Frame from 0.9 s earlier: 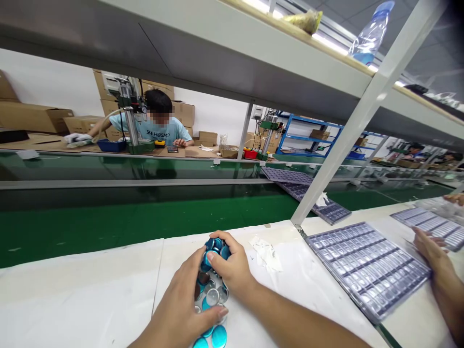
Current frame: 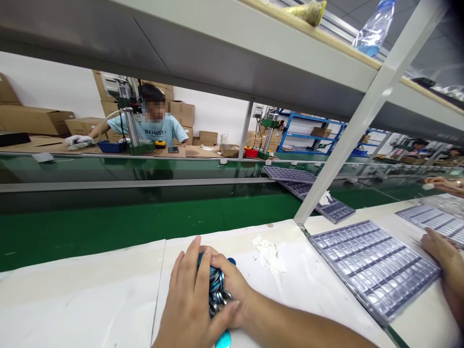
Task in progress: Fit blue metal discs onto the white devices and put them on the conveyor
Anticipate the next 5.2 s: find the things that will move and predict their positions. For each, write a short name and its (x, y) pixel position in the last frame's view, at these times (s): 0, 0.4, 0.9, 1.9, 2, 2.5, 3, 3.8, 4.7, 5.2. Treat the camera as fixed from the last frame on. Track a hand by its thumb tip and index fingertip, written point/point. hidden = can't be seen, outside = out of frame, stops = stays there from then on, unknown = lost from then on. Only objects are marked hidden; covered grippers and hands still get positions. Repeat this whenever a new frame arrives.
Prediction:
pile of blue and silver metal discs: (217, 287) (218, 289) (225, 283) (224, 264) (223, 265) (219, 268) (220, 271) (216, 278) (214, 292) (220, 287)
blue metal disc: hidden hidden hidden hidden hidden hidden (205, 233) (205, 233) (205, 233) (192, 234)
left hand: (225, 289)/(213, 248) (213, 290)/(222, 258) (217, 290)/(227, 260) (217, 297)/(212, 250) (216, 295)/(209, 249) (214, 294)/(204, 247) (215, 297)/(206, 253) (213, 290)/(209, 255) (206, 290)/(210, 252) (224, 302)/(230, 266)
right hand: (207, 255)/(200, 255) (212, 251)/(185, 265) unknown

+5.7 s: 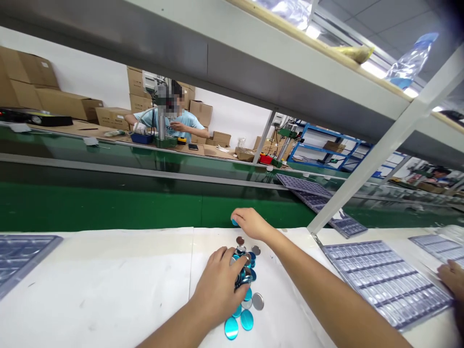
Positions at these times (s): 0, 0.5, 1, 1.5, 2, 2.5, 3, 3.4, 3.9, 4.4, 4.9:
pile of blue and silver metal discs: (244, 275) (241, 274) (236, 274) (230, 277) (227, 280) (225, 281) (224, 274) (219, 270) (217, 272) (220, 279) (219, 271)
left hand: (242, 285)/(249, 259) (241, 285)/(238, 247) (240, 282)/(243, 254) outside/(226, 255) (227, 317)/(229, 253) (229, 316)/(231, 254) (220, 286)/(230, 260) (212, 271)/(225, 254) (213, 268)/(225, 257) (224, 317)/(227, 250) (217, 280)/(224, 263)
right hand: (228, 221)/(227, 223) (251, 283)/(241, 244) (226, 326)/(233, 244) (240, 340)/(234, 247) (233, 321)/(226, 246) (225, 326)/(220, 247) (223, 310)/(221, 257) (221, 279)/(215, 259) (220, 278)/(217, 252) (213, 300)/(212, 254) (222, 280)/(217, 259)

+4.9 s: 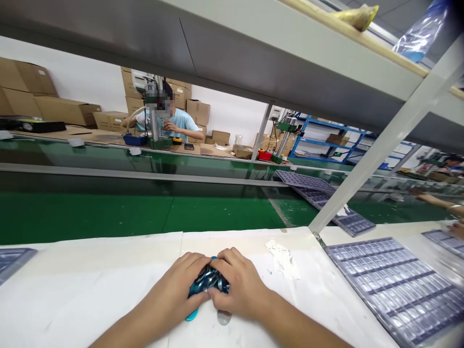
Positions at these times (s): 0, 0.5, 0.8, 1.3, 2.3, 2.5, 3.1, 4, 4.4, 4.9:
pile of blue and silver metal discs: (209, 281) (207, 277) (207, 280) (208, 281) (218, 287) (215, 286) (201, 288) (220, 285) (219, 292) (221, 295)
left hand: (206, 291)/(214, 272) (196, 281)/(201, 278) (197, 283)/(205, 281) (195, 283)/(198, 289) (199, 302)/(210, 288) (196, 292)/(210, 288) (198, 321)/(204, 301) (213, 290)/(217, 253) (216, 300)/(221, 248) unknown
right hand: (212, 291)/(207, 267) (216, 280)/(211, 272) (206, 294)/(205, 276) (215, 282)/(213, 283) (220, 268)/(221, 279) (215, 301)/(212, 267) (215, 288)/(206, 271) (227, 258)/(224, 254) (211, 275)/(212, 267) (341, 228)/(334, 216)

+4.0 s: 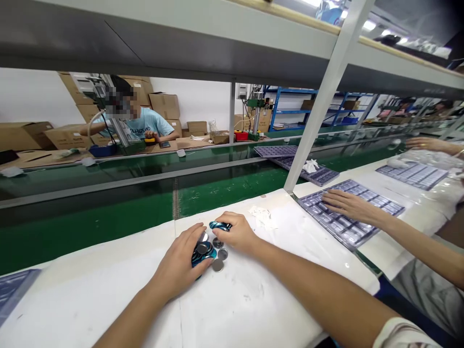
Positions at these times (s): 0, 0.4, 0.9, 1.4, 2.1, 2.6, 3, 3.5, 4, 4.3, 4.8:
round white vented device: hidden (339, 193) (339, 193) (335, 188) (168, 244) (180, 248) (190, 252) (190, 254) (187, 265) (183, 269) (209, 221)
blue metal disc: hidden hidden hidden hidden (208, 226) (217, 224) (196, 255) (200, 254) (195, 276) (191, 277) (206, 220)
right hand: (215, 230)/(212, 228) (205, 246)/(204, 241) (299, 181)/(294, 174) (316, 190)/(339, 177) (204, 221)/(206, 218) (212, 222)/(220, 225) (202, 254)/(200, 258) (205, 250)/(202, 252) (188, 274)/(181, 250) (188, 276)/(180, 249) (205, 218)/(205, 218)

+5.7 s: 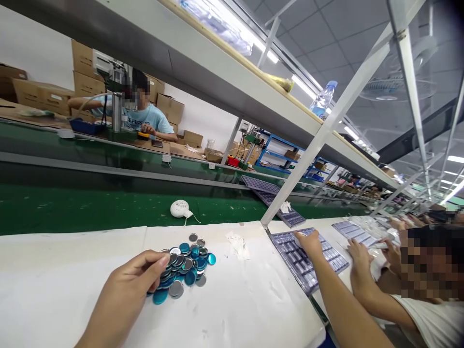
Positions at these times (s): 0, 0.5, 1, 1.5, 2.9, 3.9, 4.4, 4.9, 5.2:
round white vented device: (307, 233) (181, 256) (146, 252) (162, 260) (173, 270) (169, 275) (169, 257) (176, 196) (176, 196)
round white vented device: hidden hidden hidden hidden (299, 239) (299, 239) (299, 239) (308, 232) (288, 234)
blue metal disc: hidden hidden hidden (180, 271) (176, 288) (162, 301) (160, 259) hidden hidden
left hand: (171, 255)/(169, 267) (170, 253)/(185, 248) (143, 241)/(163, 249) (160, 252)/(169, 242) (180, 278)/(176, 252) (171, 281)/(174, 253) (161, 247)/(172, 246) unknown
right hand: (301, 232)/(307, 231) (178, 262)/(200, 218) (186, 237)/(189, 235) (188, 274)/(180, 269) (182, 281)/(176, 255) (161, 319)/(171, 252) (194, 250)/(194, 235) (305, 231)/(312, 230) (280, 232)/(298, 224)

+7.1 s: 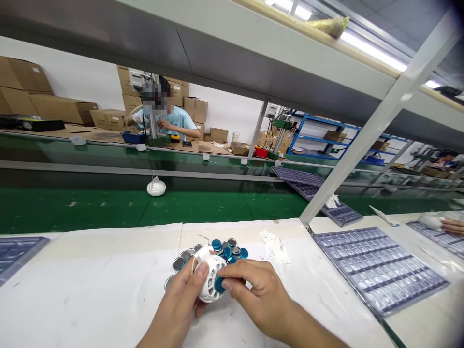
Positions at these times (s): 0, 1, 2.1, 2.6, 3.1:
round white vented device: (210, 276) (210, 289) (182, 215) stops
blue metal disc: (220, 284) (212, 304) hidden (179, 182) (179, 182)
left hand: (209, 262)/(220, 270) (210, 287)/(206, 265) (176, 243)/(184, 240) (194, 249)/(190, 258) (220, 290)/(221, 304)
right hand: (224, 283)/(215, 279) (222, 309)/(204, 267) (238, 241)/(232, 242) (234, 245)/(231, 244) (220, 301)/(217, 284)

